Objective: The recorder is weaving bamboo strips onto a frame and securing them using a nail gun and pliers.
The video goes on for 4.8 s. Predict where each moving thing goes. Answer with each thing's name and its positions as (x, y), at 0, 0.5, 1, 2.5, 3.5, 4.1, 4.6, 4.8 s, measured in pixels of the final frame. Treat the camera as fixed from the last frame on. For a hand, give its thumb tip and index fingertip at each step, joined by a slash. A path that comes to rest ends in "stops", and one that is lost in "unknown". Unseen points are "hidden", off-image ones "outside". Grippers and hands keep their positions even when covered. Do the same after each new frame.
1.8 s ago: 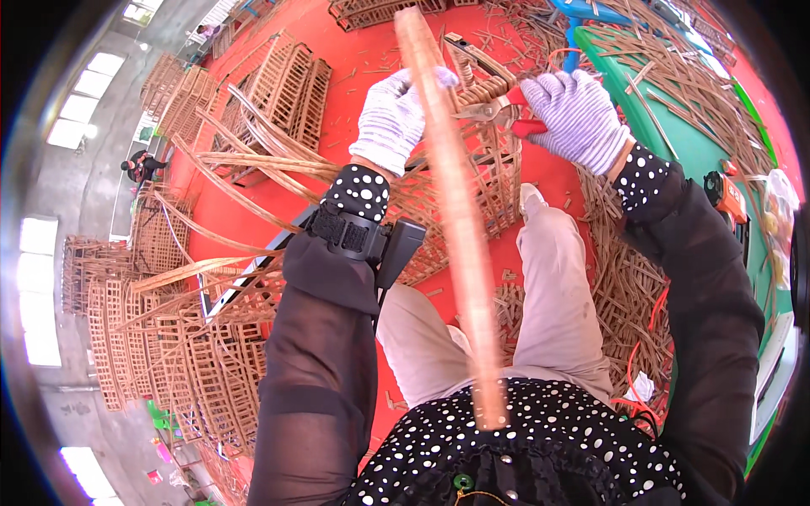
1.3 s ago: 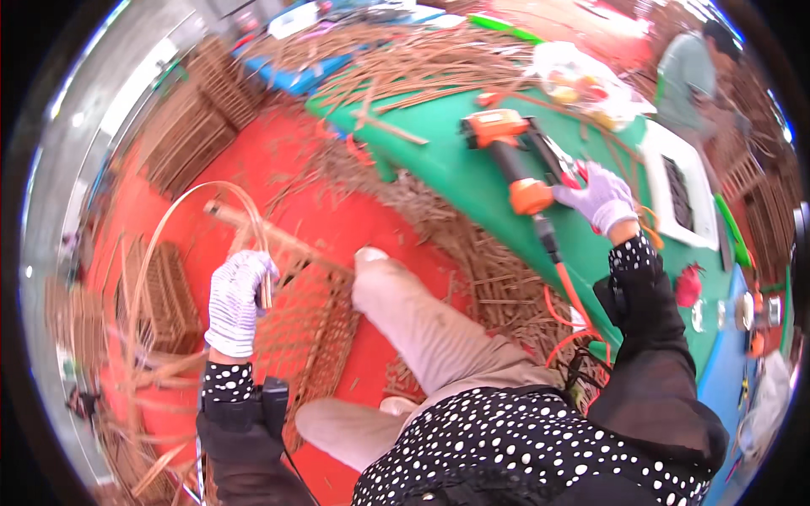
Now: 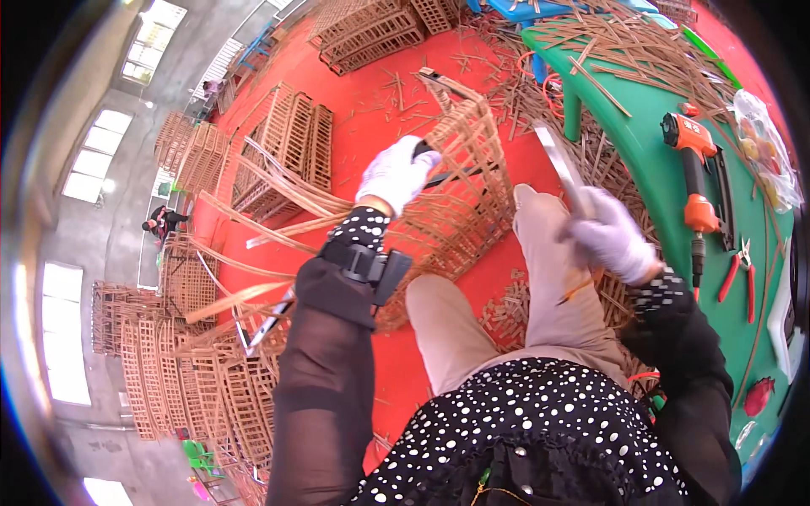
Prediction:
woven bamboo frame: (437, 209) (429, 209) (435, 193) (428, 194) (424, 207) (431, 202) (423, 209) (425, 210)
metal weaving knife with yellow loop: (570, 183) (443, 208) (427, 200) (445, 162) (490, 153) (475, 150) (483, 222) (472, 225)
left hand: (435, 155)/(420, 149) (432, 150)/(423, 139) (428, 147)/(426, 132) (435, 146)/(433, 132) (436, 125)/(437, 138) (451, 131)/(432, 140) (423, 140)/(397, 136) (421, 154)/(395, 149)
right hand: (573, 228)/(569, 216) (438, 206)/(439, 219) (425, 185)/(420, 200) (440, 167)/(437, 198) (482, 155)/(471, 155) (461, 150)/(459, 161) (476, 226)/(483, 243) (467, 225)/(475, 244)

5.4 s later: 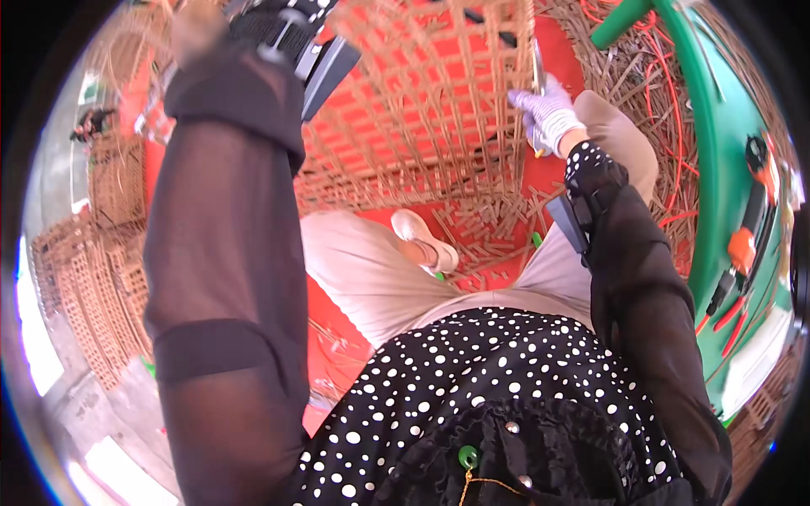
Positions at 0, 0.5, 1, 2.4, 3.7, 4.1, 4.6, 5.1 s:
woven bamboo frame: (418, 101) (427, 139) (376, 135) (374, 198) (336, 236) (334, 235) (356, 210) (365, 219)
metal weaving knife with yellow loop: (538, 82) (538, 43) (517, 16) (436, 282) (407, 262) (418, 245) (476, 237) (530, 243)
left hand: outside (397, 203)/(421, 223) (344, 208)/(354, 200) (288, 249)/(297, 243) (326, 337)/(288, 332) (321, 329)/(292, 326) (393, 332)/(337, 312) (433, 320)/(404, 287)
right hand: (511, 92)/(522, 83) (517, 31)/(526, 36) (492, 18)/(501, 20) (433, 309)/(432, 309) (403, 285)/(411, 285) (402, 259)/(418, 266) (461, 250)/(474, 257) (532, 255)/(534, 260)

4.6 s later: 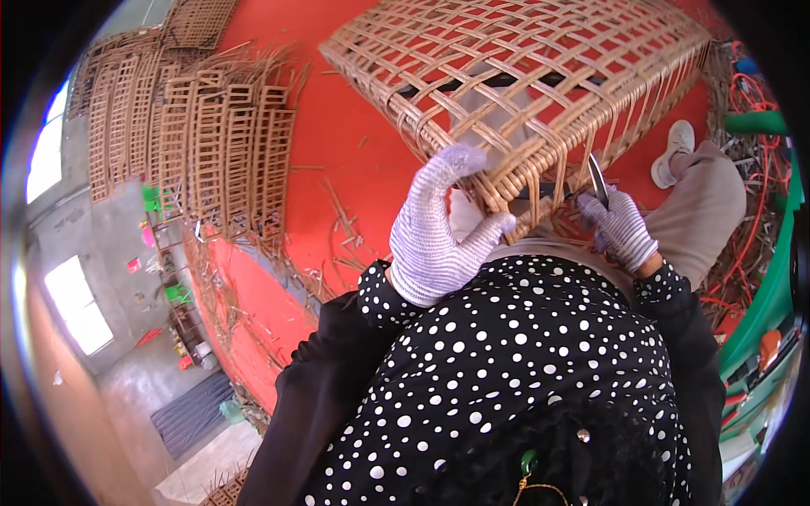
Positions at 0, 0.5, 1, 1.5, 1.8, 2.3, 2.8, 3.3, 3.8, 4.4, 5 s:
woven bamboo frame: (525, 89) (543, 98) (558, 110) (568, 105) (585, 101) (596, 81) (533, 71) (506, 45) (490, 41) (494, 41) (528, 46)
metal weaving knife with yellow loop: (600, 192) (636, 230) (614, 242) (605, 231) (607, 237) (638, 220) hidden hidden hidden hidden hidden
left hand: (506, 225)/(472, 161) (545, 240)/(546, 184) (557, 251)/(570, 203) (561, 249)/(572, 198) (563, 249)/(576, 198) (569, 248)/(579, 200) (450, 128)/(442, 114) (435, 102)/(421, 93) (405, 37)/(398, 27) (429, 13)/(424, 8) outside
right hand: (581, 195)/(585, 211) (638, 239)/(631, 247) (624, 254)/(623, 256) (615, 242)/(615, 247) (615, 249)/(610, 258) (646, 235)/(635, 242) (771, 355)/(768, 362) (770, 361)/(774, 361) (782, 349)/(786, 348) unknown

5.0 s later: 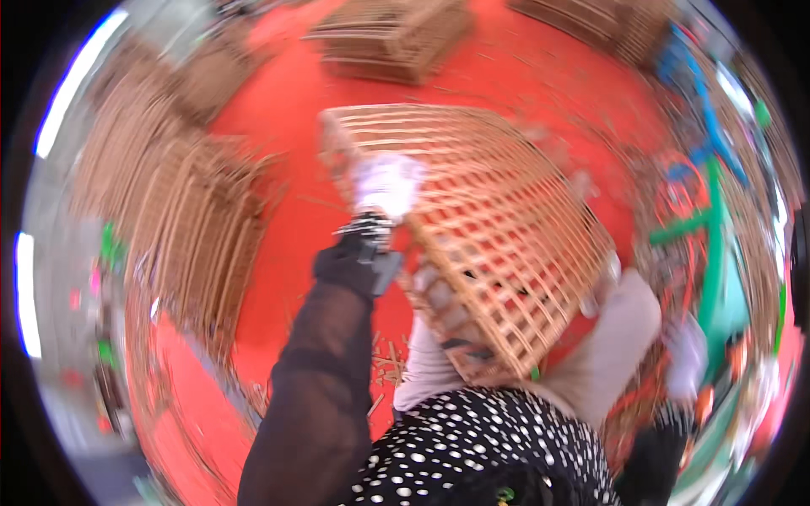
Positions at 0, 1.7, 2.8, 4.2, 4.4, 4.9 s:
woven bamboo frame: (475, 221) (398, 112) (507, 301) (494, 303) (475, 274) (505, 283)
left hand: (414, 172)/(407, 173) (417, 162)/(409, 149) (570, 273)/(571, 256) (562, 367)/(583, 305) (591, 305)/(572, 246) (604, 304)/(592, 251)
right hand: (688, 333)/(686, 313) (528, 31)/(528, 49) (601, 345)/(618, 325) (646, 304)/(629, 302) (711, 329)/(682, 350) (733, 278)/(718, 316)

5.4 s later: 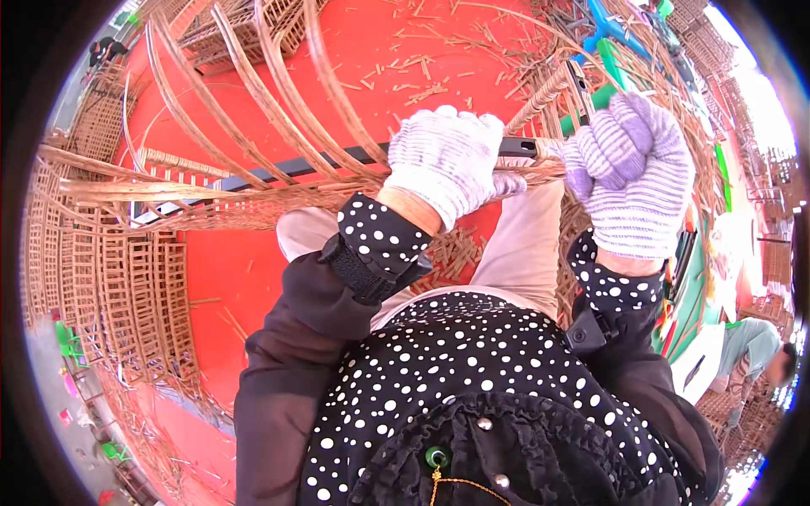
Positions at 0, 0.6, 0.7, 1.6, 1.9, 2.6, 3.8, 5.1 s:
woven bamboo frame: (354, 183) (363, 198) (366, 200) (415, 195) (366, 178) (364, 174) (389, 188) (372, 202)
left hand: (520, 188)/(478, 139) (517, 203)/(475, 171) (514, 203)/(473, 173) (488, 190)/(507, 164) (465, 187)/(472, 166) (479, 204)/(485, 196) (520, 90)/(508, 51) (477, 85)/(447, 55)
right hand: (638, 94)/(651, 155) (534, 16)/(561, 58) (517, 13)/(545, 47) (516, 186)/(517, 157) (510, 155)/(515, 135) (517, 143)/(511, 122) (496, 164)/(494, 141) (480, 165)/(484, 136)

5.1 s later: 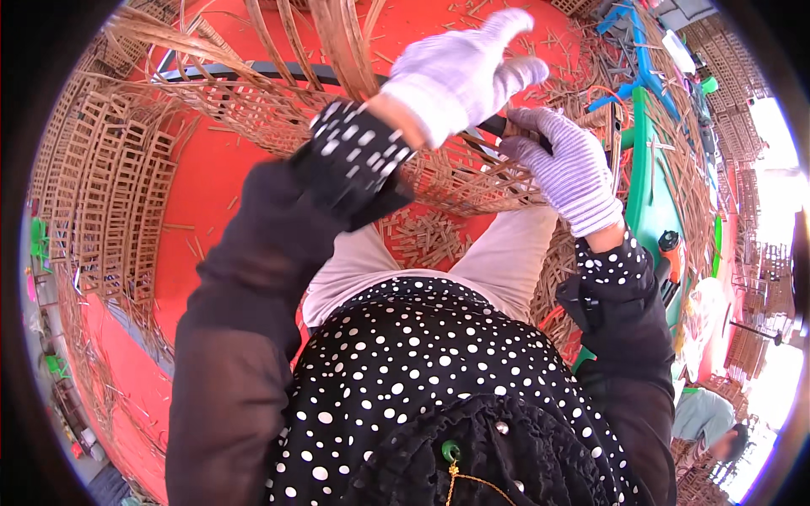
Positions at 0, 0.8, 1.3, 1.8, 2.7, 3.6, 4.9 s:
woven bamboo frame: (392, 145) (390, 132) (396, 125) (408, 140) (479, 146) (431, 146) (427, 160)
orange and black nail gun: (668, 259) (668, 259) (668, 259) (668, 259) (668, 259) (703, 267) (656, 185)
left hand: (528, 71)/(509, 39) (506, 149)/(496, 185) (479, 174)/(521, 116) (498, 125)/(473, 119) (469, 110)/(454, 111) (511, 134)/(478, 124) (525, 126)/(505, 127)
right hand: (507, 142)/(518, 120) (497, 158)/(508, 127) (489, 140)/(518, 129) (479, 148)/(515, 135) (630, 359)/(645, 357) (708, 289)/(707, 271) (642, 236)/(636, 202)

